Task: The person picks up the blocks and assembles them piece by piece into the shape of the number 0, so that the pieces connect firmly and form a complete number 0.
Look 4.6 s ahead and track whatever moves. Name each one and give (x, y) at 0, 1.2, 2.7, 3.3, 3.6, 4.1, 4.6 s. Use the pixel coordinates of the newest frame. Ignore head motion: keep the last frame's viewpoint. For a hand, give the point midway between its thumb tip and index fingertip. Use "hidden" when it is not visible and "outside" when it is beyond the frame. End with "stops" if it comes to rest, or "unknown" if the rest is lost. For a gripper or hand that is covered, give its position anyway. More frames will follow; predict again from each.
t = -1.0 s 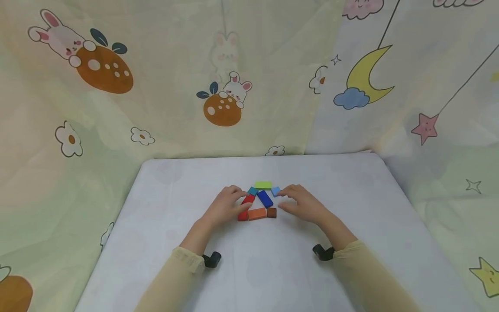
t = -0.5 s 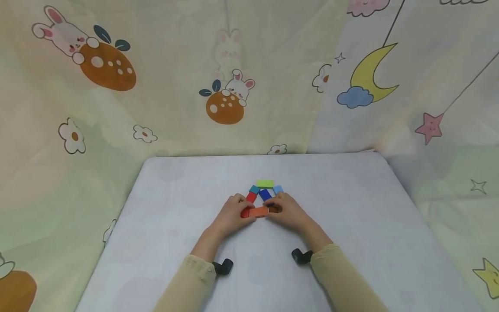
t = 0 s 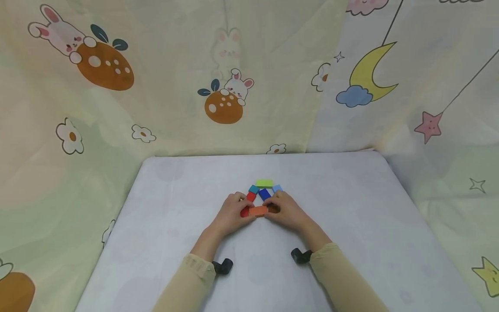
orange rectangular block: (259, 211) (265, 229) stops
brown square block: (273, 209) (273, 209) (278, 213) (278, 218) stops
left hand: (256, 214) (261, 232) (262, 232) (261, 232) (261, 232) (257, 221) (244, 211)
right hand: (266, 212) (274, 227) (280, 216) (282, 221) stops

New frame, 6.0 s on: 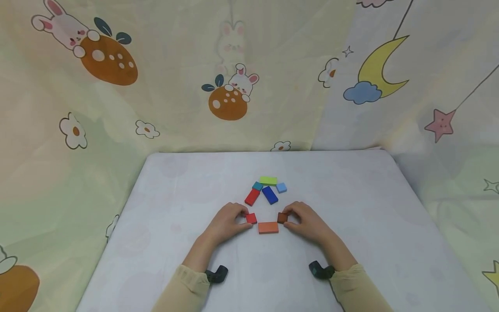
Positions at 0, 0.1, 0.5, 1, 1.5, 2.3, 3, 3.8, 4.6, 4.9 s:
dark blue rectangular block: (270, 195) (270, 195) (270, 195) (270, 195) (270, 195) (270, 195) (279, 202) stops
right hand: (285, 220) (285, 220) (285, 220) (285, 220) (281, 203) (273, 196) (281, 205) (283, 204) (286, 205) (286, 209)

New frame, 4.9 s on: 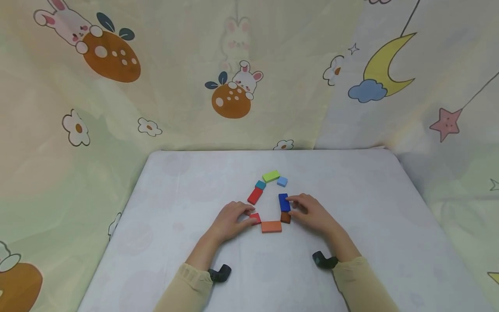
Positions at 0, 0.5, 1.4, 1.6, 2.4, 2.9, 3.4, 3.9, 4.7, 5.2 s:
left hand: (257, 217) (253, 207) (259, 196) (259, 197) (252, 203) (253, 203) (251, 210) (251, 211) (255, 220) (255, 221)
right hand: (289, 208) (289, 209) (289, 209) (288, 209) (289, 209) (289, 209) (289, 209) (289, 209) (289, 209) (292, 193)

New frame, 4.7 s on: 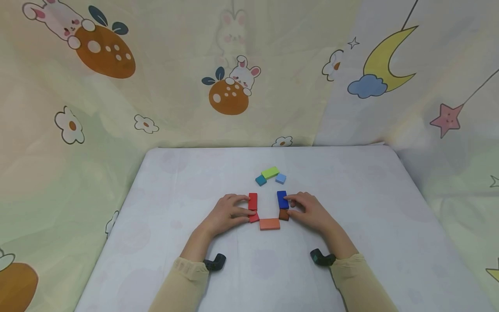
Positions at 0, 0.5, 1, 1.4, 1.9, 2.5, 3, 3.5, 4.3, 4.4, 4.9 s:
right hand: (287, 207) (291, 191) (285, 177) (283, 179) (284, 183) (282, 184) (282, 184) (284, 185) (285, 193) stops

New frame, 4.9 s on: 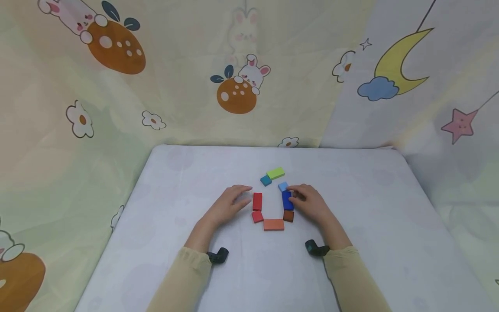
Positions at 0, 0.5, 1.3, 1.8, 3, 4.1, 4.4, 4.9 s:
left hand: (254, 196) (258, 179) (266, 181) (266, 185) (261, 189) (260, 200) (260, 200) unknown
right hand: (290, 194) (291, 194) (290, 194) (291, 194) (290, 194) (291, 188) (289, 170) (280, 170)

